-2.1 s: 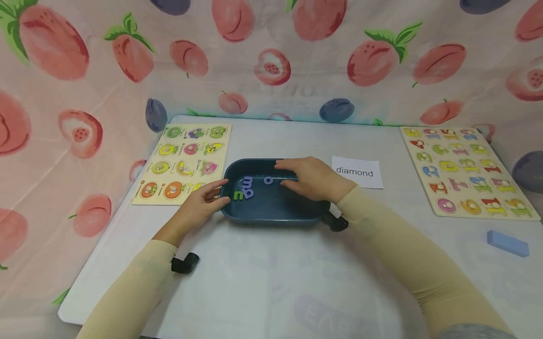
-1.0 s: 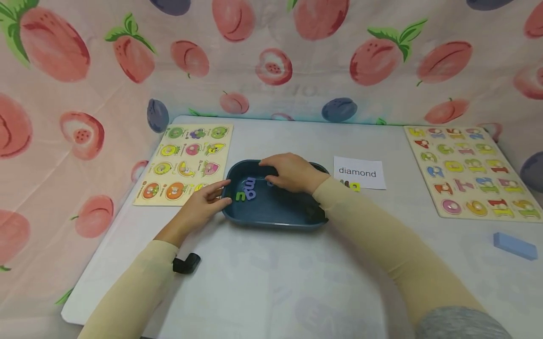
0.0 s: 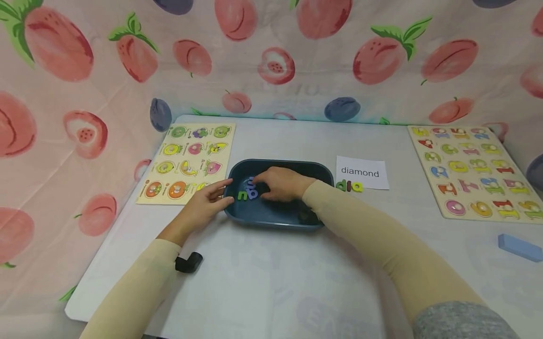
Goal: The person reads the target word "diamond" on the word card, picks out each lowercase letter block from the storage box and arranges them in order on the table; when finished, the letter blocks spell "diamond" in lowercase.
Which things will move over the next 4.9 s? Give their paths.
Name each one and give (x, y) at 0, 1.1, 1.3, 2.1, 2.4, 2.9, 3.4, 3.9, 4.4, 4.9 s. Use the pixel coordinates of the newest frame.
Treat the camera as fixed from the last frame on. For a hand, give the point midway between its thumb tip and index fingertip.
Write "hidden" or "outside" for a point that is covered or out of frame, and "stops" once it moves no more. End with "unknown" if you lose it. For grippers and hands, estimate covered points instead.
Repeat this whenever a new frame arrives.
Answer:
purple letter m block: (251, 183) (263, 187) (264, 187) (263, 189) (262, 190) (263, 184) (278, 171) (310, 168) (345, 171) (368, 179)
right hand: (258, 191) (261, 190) (261, 189) (263, 189) (263, 189) (262, 183) (278, 171) (310, 168) (345, 172) (367, 180)

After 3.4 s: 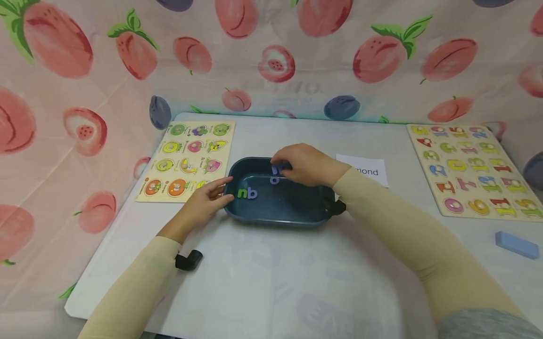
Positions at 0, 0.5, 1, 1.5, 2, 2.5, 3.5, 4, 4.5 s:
purple letter m block: (278, 169) (310, 167) (345, 170) (368, 177) (376, 183) (375, 184) (371, 184) stops
right hand: (278, 169) (310, 166) (345, 170) (366, 179) (373, 184) (374, 184) (369, 185) (369, 186) (371, 181)

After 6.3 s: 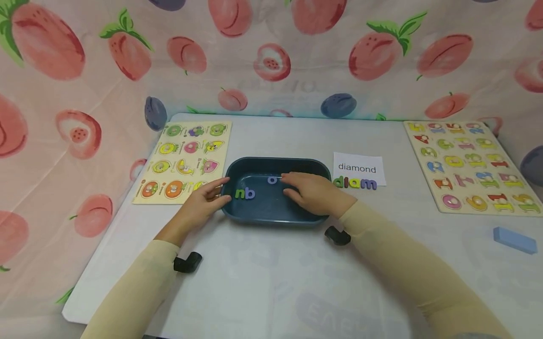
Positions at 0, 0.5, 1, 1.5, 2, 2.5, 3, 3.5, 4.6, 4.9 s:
purple letter o block: (272, 179) (272, 179) (272, 180) (272, 181) (274, 188) (279, 194) (279, 193) (288, 186) (345, 170) (358, 171)
right hand: (284, 186) (273, 188) (273, 192) (273, 193) (274, 194) (278, 196) (279, 192) (288, 186) (345, 171) (357, 172)

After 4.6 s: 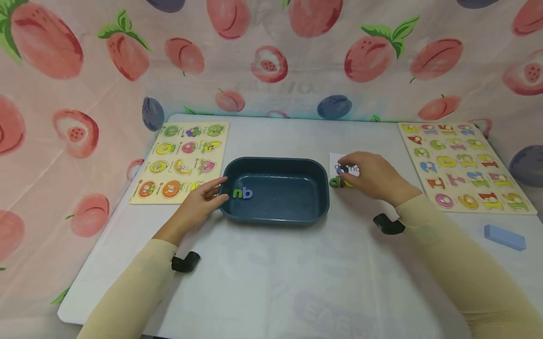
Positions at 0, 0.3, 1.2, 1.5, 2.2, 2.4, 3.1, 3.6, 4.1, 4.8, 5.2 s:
purple letter o block: (341, 169) (354, 170) (380, 180) (378, 183) stops
right hand: (341, 170) (353, 171) (377, 181) (376, 183) (376, 185) (376, 185) (378, 183) (377, 184) (378, 185) (380, 171) (361, 166)

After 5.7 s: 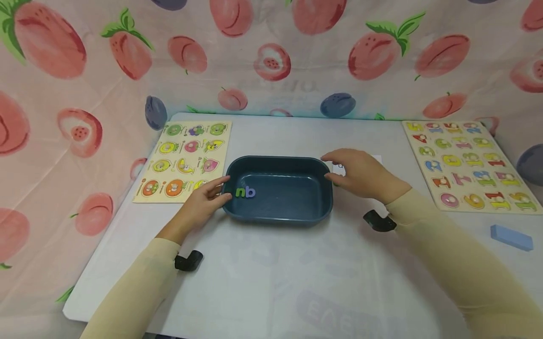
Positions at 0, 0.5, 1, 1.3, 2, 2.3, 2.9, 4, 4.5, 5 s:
green letter n block: (240, 192) (240, 192) (240, 192) (240, 192) (239, 192) (239, 192) (250, 199) (246, 204) (246, 205) (250, 200)
right hand: (326, 169) (284, 188) (261, 192) (254, 192) (245, 199) (246, 201) (251, 200) (247, 203) stops

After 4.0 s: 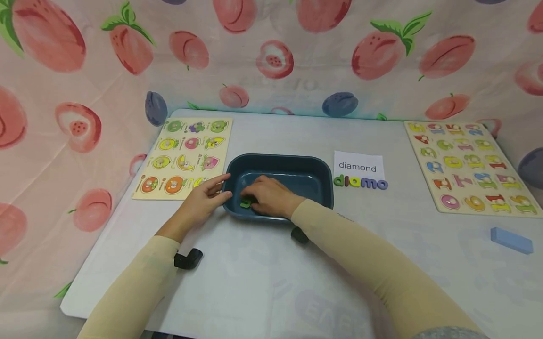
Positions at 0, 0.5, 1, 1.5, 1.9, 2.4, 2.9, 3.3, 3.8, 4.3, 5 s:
green letter n block: (246, 202) (246, 204) (250, 199) (253, 199) (254, 198) (255, 196) (253, 194) (264, 189) (296, 174) (343, 167) (381, 171)
right hand: (247, 202) (247, 203) (248, 202) (249, 201) (253, 200) (252, 199) (253, 195) (267, 188) (299, 176) (346, 168) (382, 172)

